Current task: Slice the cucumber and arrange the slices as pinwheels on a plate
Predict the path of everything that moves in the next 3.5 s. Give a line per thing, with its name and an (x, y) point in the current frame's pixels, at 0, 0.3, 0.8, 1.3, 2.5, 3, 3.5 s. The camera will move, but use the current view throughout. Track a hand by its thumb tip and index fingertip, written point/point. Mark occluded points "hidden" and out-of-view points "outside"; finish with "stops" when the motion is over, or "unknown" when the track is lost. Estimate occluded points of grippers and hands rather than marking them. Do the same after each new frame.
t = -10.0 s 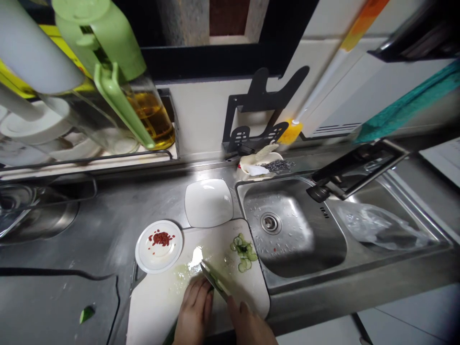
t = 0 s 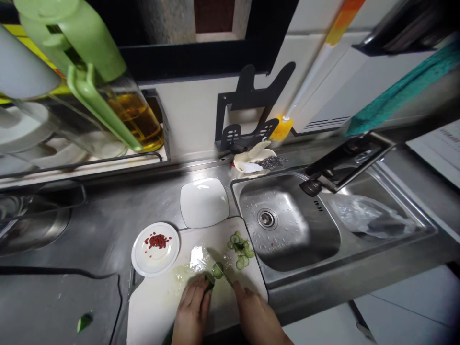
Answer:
kitchen knife: (224, 269) (221, 283) (227, 292) (234, 293) (241, 299) (239, 298) (226, 291)
long green cucumber: (177, 321) (177, 322) (165, 331) hidden (193, 309) (193, 309) (175, 322)
small bunch of cucumber slices: (218, 270) (218, 270) (219, 282) (220, 273) (220, 265) stops
left hand: (207, 292)/(210, 281) (207, 293)/(210, 282) (203, 306)/(209, 296) (223, 278)/(222, 276) (212, 255)/(207, 251) (211, 253)/(206, 247) (208, 301)/(210, 289)
right hand: (250, 301)/(232, 288) (252, 314)/(232, 300) (251, 309)/(233, 293) (250, 299)/(237, 286) (275, 322)/(251, 304) (273, 323)/(248, 305) (251, 318)/(235, 308)

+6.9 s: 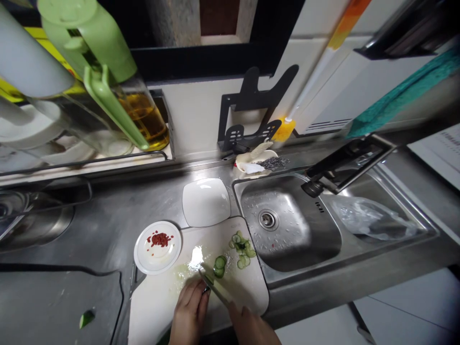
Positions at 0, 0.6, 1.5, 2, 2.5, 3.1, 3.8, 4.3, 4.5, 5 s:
kitchen knife: (219, 291) (211, 281) hidden hidden hidden (210, 282) (218, 288) (228, 289) (228, 289) (237, 296)
long green cucumber: (171, 327) (173, 324) (171, 330) (171, 329) (170, 327) (171, 324) (132, 305) (133, 304) (128, 311) (127, 337)
left hand: (205, 292)/(209, 283) (204, 291)/(208, 282) (204, 293)/(208, 283) (204, 292)/(207, 283) (205, 291)/(207, 283) (203, 291)/(207, 282) (137, 300)/(128, 288) (139, 294)/(122, 285) (160, 299)/(146, 285) (221, 275)/(222, 270)
right hand: (246, 320)/(229, 311) (235, 305)/(220, 296) unknown

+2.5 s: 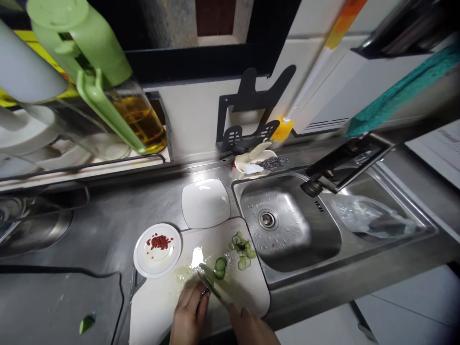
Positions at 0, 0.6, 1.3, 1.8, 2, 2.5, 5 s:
kitchen knife: hidden (211, 284) (219, 290) (229, 291) (229, 291) (238, 298) hidden
long green cucumber: (171, 331) (172, 328) (133, 310) (133, 308) (128, 316) (127, 343) (127, 343)
left hand: (205, 293)/(207, 285) (204, 293)/(208, 284) (137, 304)/(128, 292) (139, 298)/(122, 288) (160, 302)/(146, 289) (222, 277)/(223, 272) (186, 279)/(192, 278)

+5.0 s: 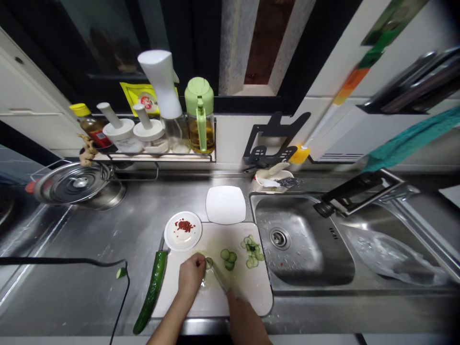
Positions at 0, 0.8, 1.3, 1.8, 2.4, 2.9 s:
round cucumber slice: (208, 263) (209, 263) (193, 263) (191, 263) (191, 263) hidden
round cucumber slice: (225, 254) (225, 254) (225, 254) (226, 255) (224, 260) (214, 269)
left hand: (201, 261)/(206, 263) (203, 264)/(205, 264) (188, 261)/(188, 265) (221, 255)/(229, 246) (220, 262)/(224, 255) (210, 265)/(214, 261)

